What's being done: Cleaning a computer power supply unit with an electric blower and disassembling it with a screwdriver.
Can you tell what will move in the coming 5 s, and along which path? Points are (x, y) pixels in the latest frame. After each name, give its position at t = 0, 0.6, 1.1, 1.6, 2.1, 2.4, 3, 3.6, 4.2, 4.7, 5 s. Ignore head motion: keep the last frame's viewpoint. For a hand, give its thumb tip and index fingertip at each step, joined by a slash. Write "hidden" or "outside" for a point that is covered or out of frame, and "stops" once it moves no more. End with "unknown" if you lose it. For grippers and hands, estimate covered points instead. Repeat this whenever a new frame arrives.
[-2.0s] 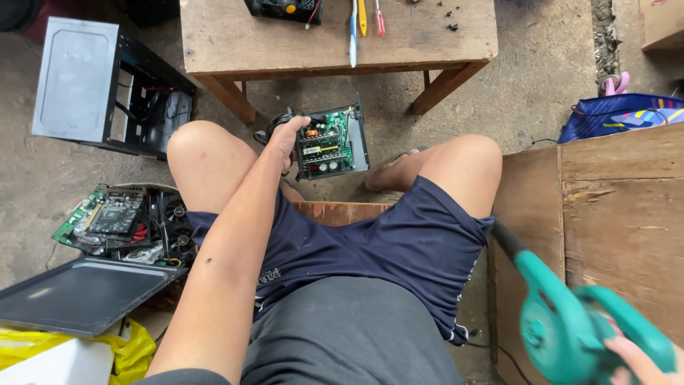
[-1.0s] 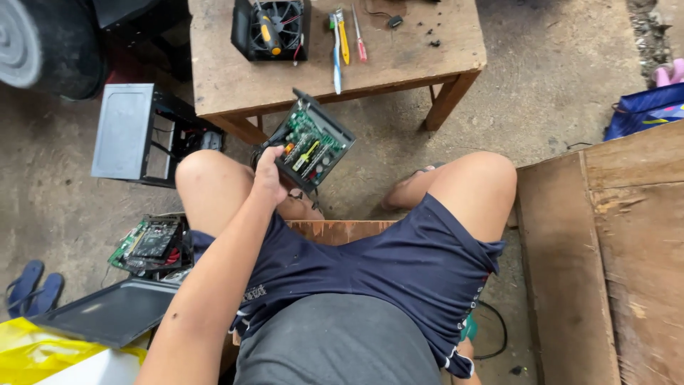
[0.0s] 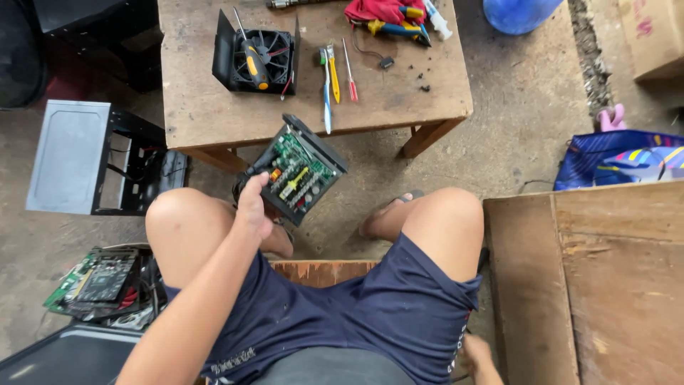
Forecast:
open power supply unit with green circuit board and cables: (299, 173) (302, 186) (314, 185) (316, 191) (324, 186) (302, 202) (288, 212) (281, 191) (303, 179) (302, 180) (290, 174)
red cloth: (379, 10) (379, 10) outside outside (322, 219) (362, 207) (302, 155) (329, 192) (321, 249) (321, 196) (370, 238)
left hand: (265, 175)/(278, 174) (271, 185)/(279, 191) (277, 186)/(288, 193) (280, 177)/(293, 181) (301, 171)/(310, 180) (306, 175)/(311, 176) (313, 174)/(312, 174) (322, 169)/(319, 164) (316, 182)/(312, 170) (323, 179)/(321, 171) (303, 177)/(302, 171)
right hand: (458, 331)/(456, 338) (400, 38)/(400, 30) outside outside (340, 218)/(333, 215) (388, 196)/(383, 191) (300, 183)/(293, 166) (332, 183)/(329, 168) (327, 227)/(336, 200) (329, 220)/(324, 192) (386, 217)/(378, 204)

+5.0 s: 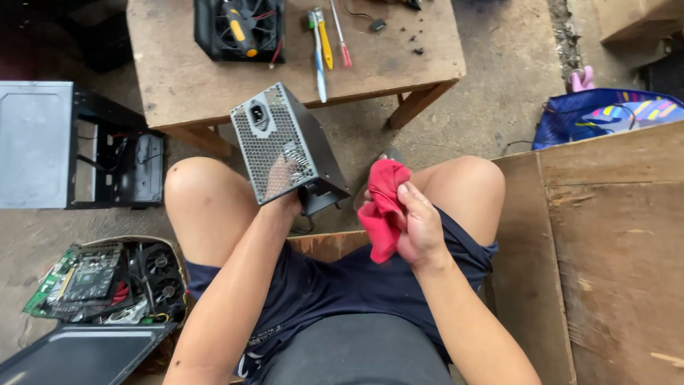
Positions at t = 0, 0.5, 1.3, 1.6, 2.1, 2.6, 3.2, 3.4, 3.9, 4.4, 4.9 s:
open power supply unit with green circuit board and cables: (289, 150) (323, 154) (336, 145) (300, 129) (309, 119) (310, 126) (306, 133) (304, 136) (305, 129) (328, 137) (323, 144)
red cloth: (384, 207) (373, 198) (398, 175) (377, 134) (314, 145) (322, 167) (327, 199) (355, 118) (329, 163) (370, 181) (413, 142)
left hand: (302, 153)/(300, 147) (324, 157)/(326, 154) (298, 144)/(311, 148) (285, 149)/(317, 153) (293, 143)/(306, 160) (291, 150)/(306, 164) (289, 151)/(304, 162) (293, 158)/(307, 168) (292, 159)/(305, 166) (298, 159)/(306, 160) (293, 156)/(299, 151)
right hand: (397, 186)/(388, 173) (356, 193)/(366, 171) (381, 152)/(375, 149) (385, 143)/(384, 110) (308, 164)/(298, 160) (300, 189)/(293, 186) (318, 209)/(315, 203) (343, 167)/(338, 141) (326, 197)/(329, 160) (366, 173)/(372, 167) (413, 130)/(420, 125)

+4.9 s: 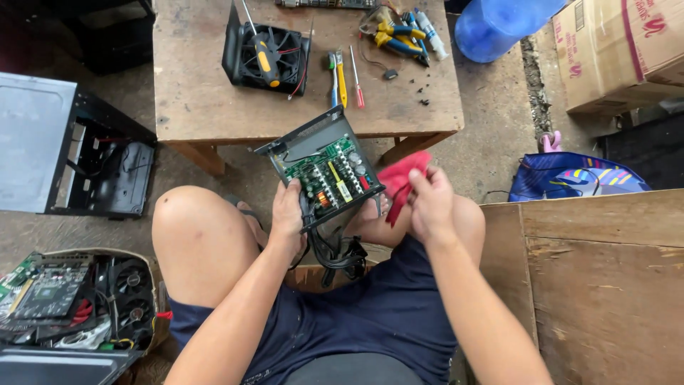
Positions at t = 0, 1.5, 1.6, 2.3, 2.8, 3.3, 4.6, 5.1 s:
open power supply unit with green circuit board and cables: (324, 173) (337, 178) (330, 175) (218, 117) (191, 105) (206, 98) (229, 119) (233, 113)
red cloth: (402, 179) outside stops
screwdriver with black and yellow handle: (265, 60) (265, 60) (265, 60) (265, 60) (259, 52) (289, 16) (365, 54) (365, 54)
black power supply cover with fan: (268, 56) (268, 56) (268, 56) (268, 56) (268, 56) (268, 56) (268, 56) (283, 15)
left hand: (294, 182)/(300, 178) (298, 186)/(312, 190) (284, 200)/(292, 195) (221, 167)/(204, 153) (207, 145)/(173, 141) (213, 141)/(188, 130) (234, 157)/(218, 155) (232, 152)/(215, 143)
right hand: (411, 170)/(417, 166) (374, 163)/(360, 175) (362, 164)/(352, 173) (308, 129)/(306, 127) (263, 92)/(270, 60) (312, 35)/(310, 25) (300, 73)/(314, 70) (315, 47)/(315, 60)

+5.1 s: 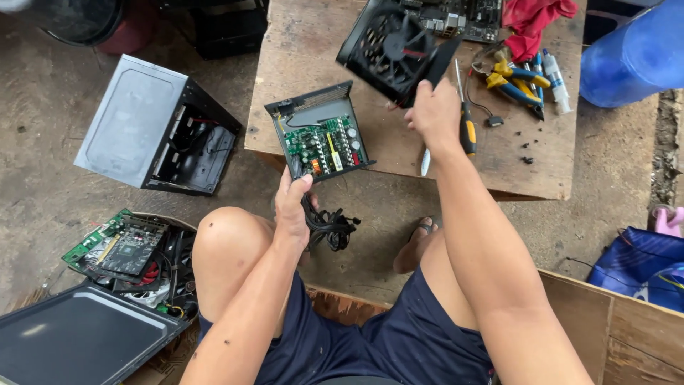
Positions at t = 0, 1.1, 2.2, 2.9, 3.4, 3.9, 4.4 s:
open power supply unit with green circuit board and cables: (320, 136) (357, 135) (365, 155) stops
black power supply cover with fan: (398, 49) (451, 143) (390, 148) (446, 166) (460, 172) (441, 165) (431, 129)
left hand: (311, 177)/(295, 159) (336, 161)/(312, 157) (384, 202)/(332, 174) (392, 233)/(383, 215) (376, 194)/(384, 201) (370, 190)/(367, 195) (357, 165)/(369, 155)
right hand: (421, 84)/(416, 96) (477, 183)/(467, 194) (450, 231)/(442, 185) (536, 161)/(505, 149) (536, 164)/(505, 151) (486, 164)/(476, 144) (473, 128)/(448, 115)

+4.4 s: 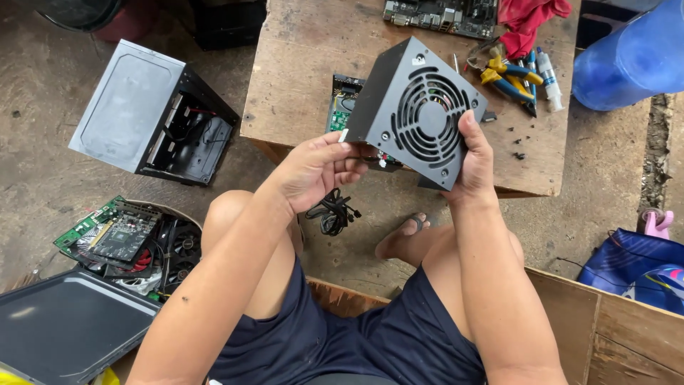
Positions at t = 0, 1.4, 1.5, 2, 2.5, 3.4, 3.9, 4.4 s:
black power supply cover with fan: (425, 114) (404, 98) (401, 97) (396, 97) (399, 94) (395, 100) (391, 95) (393, 94)
left hand: (352, 148)/(363, 140) (332, 133)/(320, 131) (324, 130)/(318, 126) (335, 130)/(327, 122) (339, 125)/(329, 122) (334, 116)/(323, 82) (320, 130)/(322, 75) (317, 127)/(328, 79)
right hand: (466, 115)/(443, 103) (441, 93)/(424, 87) (438, 92)/(420, 87) (433, 83)/(417, 85) (435, 84)/(420, 84) (430, 91)/(415, 87) (432, 88)/(416, 83) (434, 85)/(417, 81)

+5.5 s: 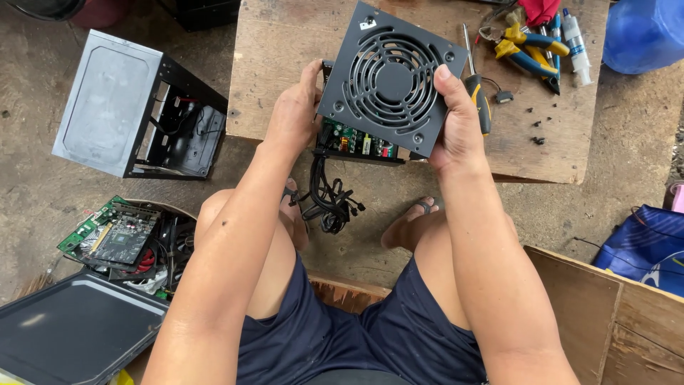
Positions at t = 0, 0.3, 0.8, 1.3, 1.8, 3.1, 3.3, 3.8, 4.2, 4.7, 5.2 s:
open power supply unit with green circuit board and cables: (357, 141) (357, 141) (357, 141) (341, 128) (328, 124) (333, 308) (348, 303) (408, 344) (399, 329) (376, 284) (376, 283)
black power supply cover with fan: (392, 80) (390, 82) (395, 90) (399, 105) (389, 146) (401, 275) (398, 289) (421, 359) (402, 345) (382, 321) (387, 329)
left hand: (314, 116)/(316, 61) (309, 123)/(303, 52) (319, 109)/(310, 54) (327, 142)/(326, 148) (331, 160)/(333, 157) (342, 294)/(342, 293) (357, 290)/(366, 276) outside/(386, 269) (369, 338)/(375, 244) (339, 237)/(383, 222) (349, 280)/(386, 234)
right hand: (439, 70)/(424, 65) (438, 71)/(421, 66) (440, 77)/(423, 69) (437, 89)/(423, 85) (427, 112)/(407, 105) (445, 264)/(456, 229) (404, 316)/(466, 241) outside/(462, 265) (410, 365)/(434, 260) (380, 329)/(420, 244) (369, 337)/(415, 247)

